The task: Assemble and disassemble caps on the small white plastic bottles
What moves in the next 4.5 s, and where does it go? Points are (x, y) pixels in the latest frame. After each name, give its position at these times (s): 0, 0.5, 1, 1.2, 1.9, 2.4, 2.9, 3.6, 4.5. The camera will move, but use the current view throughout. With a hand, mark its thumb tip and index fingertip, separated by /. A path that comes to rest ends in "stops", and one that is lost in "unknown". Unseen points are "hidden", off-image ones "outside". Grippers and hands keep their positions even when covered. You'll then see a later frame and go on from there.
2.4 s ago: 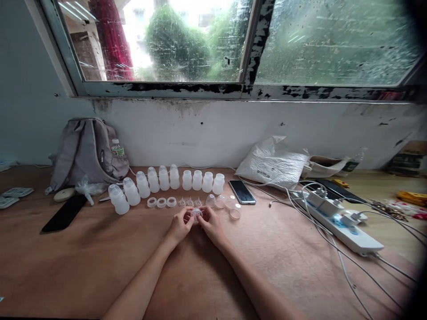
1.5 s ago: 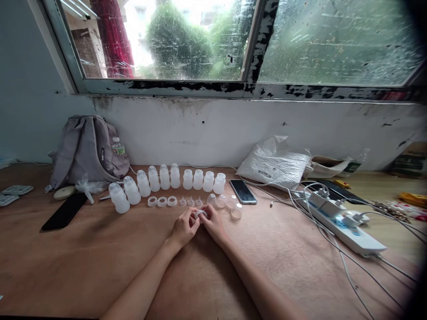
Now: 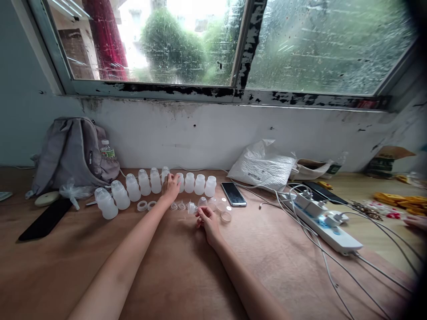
white plastic bottle: (179, 182) (176, 206) (181, 211) (180, 214) (180, 213) (179, 216) (182, 219) (178, 212) (182, 219)
clear silicone nipple: (195, 210) (196, 211) (197, 210) (198, 208) (197, 211) (197, 206) (197, 210) (192, 199) (200, 207)
clear dome cap: (202, 203) (202, 203) (202, 203) (202, 203) (202, 203) (202, 203) (202, 203) (201, 213) (210, 204)
left hand: (180, 181)/(181, 176) (177, 210)/(179, 205) (185, 219)/(178, 203) (181, 219)/(181, 205) (175, 218)/(181, 207) (183, 222)/(183, 209) (188, 223)/(188, 212) (182, 216)/(179, 205) (185, 222)/(185, 212)
right hand: (199, 208)/(199, 210) (199, 209)/(198, 210) (200, 209)/(199, 208) (201, 208)/(201, 207) (200, 208)/(200, 213) (201, 207)/(198, 205) (198, 209)/(195, 204) (203, 208)/(206, 196) (217, 201)/(216, 201)

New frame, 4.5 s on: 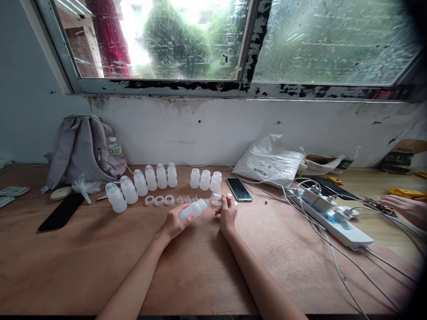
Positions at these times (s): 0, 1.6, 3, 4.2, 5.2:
white plastic bottle: (189, 212) (194, 217) (178, 177) stops
white screw ring: (202, 205) (207, 211) (178, 169) stops
white screw ring: (169, 200) (169, 200) (169, 200) (187, 212) (183, 208)
clear silicone nipple: (206, 202) (213, 209) hidden hidden hidden
clear silicone nipple: hidden (195, 201) (195, 201) (198, 207) (186, 206)
clear dome cap: (216, 199) hidden (179, 165) stops
left hand: (192, 215)/(192, 206) (197, 223)/(197, 209) (170, 206)/(170, 202) (190, 217)/(190, 206) (184, 205)/(186, 206)

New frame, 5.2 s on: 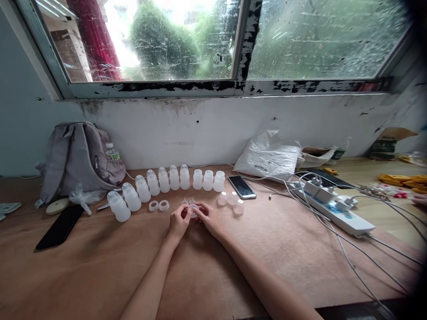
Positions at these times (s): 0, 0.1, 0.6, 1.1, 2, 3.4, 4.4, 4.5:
white screw ring: (190, 212) (190, 212) (191, 212) (192, 211) (194, 211) (190, 211) (171, 206) (168, 204)
clear silicone nipple: (192, 209) (192, 209) (192, 210) (192, 209) (194, 209) (190, 208) (173, 201) (171, 197)
left hand: (191, 209)/(192, 209) (191, 209)/(192, 209) (191, 212)/(192, 210) (191, 210)/(193, 208) (191, 214)/(196, 203) (187, 212)/(192, 205) (172, 201)/(176, 202) (167, 200)/(170, 197)
right hand: (195, 209)/(192, 205) (195, 209)/(193, 207) (194, 210)/(195, 212) (194, 210)/(195, 210) (195, 212)/(196, 209) (194, 209)/(190, 206) (191, 210)/(188, 202) (196, 198)/(195, 185)

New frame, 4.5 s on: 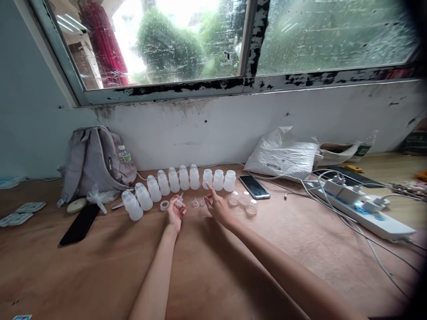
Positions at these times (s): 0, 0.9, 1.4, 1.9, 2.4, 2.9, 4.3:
white plastic bottle: (207, 179) (210, 212) (201, 212) stops
white screw ring: (179, 204) (184, 202) (190, 204) stops
clear silicone nipple: (181, 197) (182, 199) (186, 201) stops
left hand: (177, 200)/(181, 197) (180, 201)/(180, 197) (188, 201)/(188, 198) (191, 202)/(188, 204) (192, 203)/(187, 206) (189, 203)/(188, 201) (186, 204)/(183, 196)
right hand: (206, 198)/(205, 184) (207, 211)/(206, 202) (200, 219)/(201, 204) (201, 219)/(200, 203) (203, 220)/(199, 204) (202, 219)/(204, 209) (202, 219)/(203, 208)

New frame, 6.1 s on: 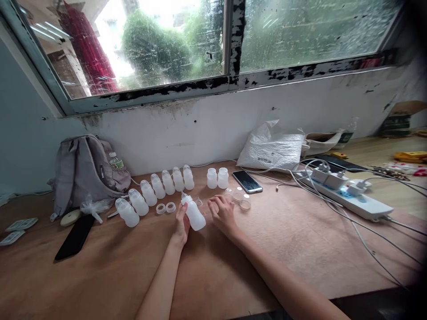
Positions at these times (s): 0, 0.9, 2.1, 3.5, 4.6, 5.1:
white plastic bottle: (195, 218) (192, 220) (204, 216) (203, 220) (199, 179) (198, 180)
white screw ring: (187, 203) (190, 203) (212, 204) (210, 209) (198, 170) (197, 171)
clear silicone nipple: (184, 196) (189, 195) (215, 199) (214, 205) hidden hidden
clear dome cap: (228, 195) (219, 200) (215, 200) (212, 206) (198, 167) (197, 167)
left hand: (187, 203)/(191, 202) (199, 209)/(193, 205) (212, 220)/(206, 210) (211, 221)/(207, 210) (179, 213)/(176, 204) (181, 213)/(175, 203)
right hand: (211, 202)/(208, 203) (222, 194)/(226, 190) (219, 198)/(216, 193) (216, 201)/(213, 200) (200, 168)/(195, 164) (200, 169)/(193, 164)

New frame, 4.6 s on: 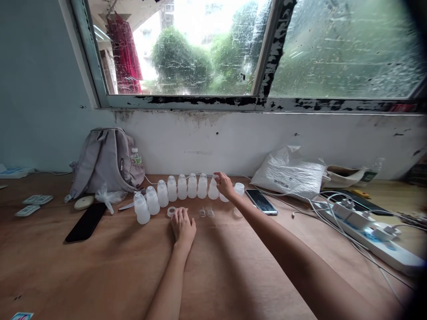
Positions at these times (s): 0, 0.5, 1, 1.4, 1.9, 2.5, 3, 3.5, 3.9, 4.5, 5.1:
white screw ring: (181, 211) (181, 211) (182, 212) (199, 216) (199, 217) (211, 227) (211, 229) (213, 226) (215, 226) stops
clear silicone nipple: (210, 212) (210, 212) (210, 212) (212, 214) (212, 229) (212, 230) (212, 231) (213, 224) (216, 224) stops
left hand: (190, 219)/(189, 209) (192, 220)/(188, 208) (192, 219)/(190, 211) (197, 218)/(202, 216) (203, 222)/(200, 213) (217, 233)/(214, 223) (216, 229)/(212, 223) (210, 216)/(211, 219) (216, 229)/(218, 224) (216, 232)/(219, 224) (213, 226)/(217, 219)
right hand: (217, 179)/(213, 174) (217, 180)/(211, 174) (220, 179)/(216, 170) (212, 214)/(212, 209) (215, 231)/(211, 227) (224, 224)/(216, 215) (224, 225)/(216, 216) (217, 226)/(218, 224) (219, 226)/(222, 226) stops

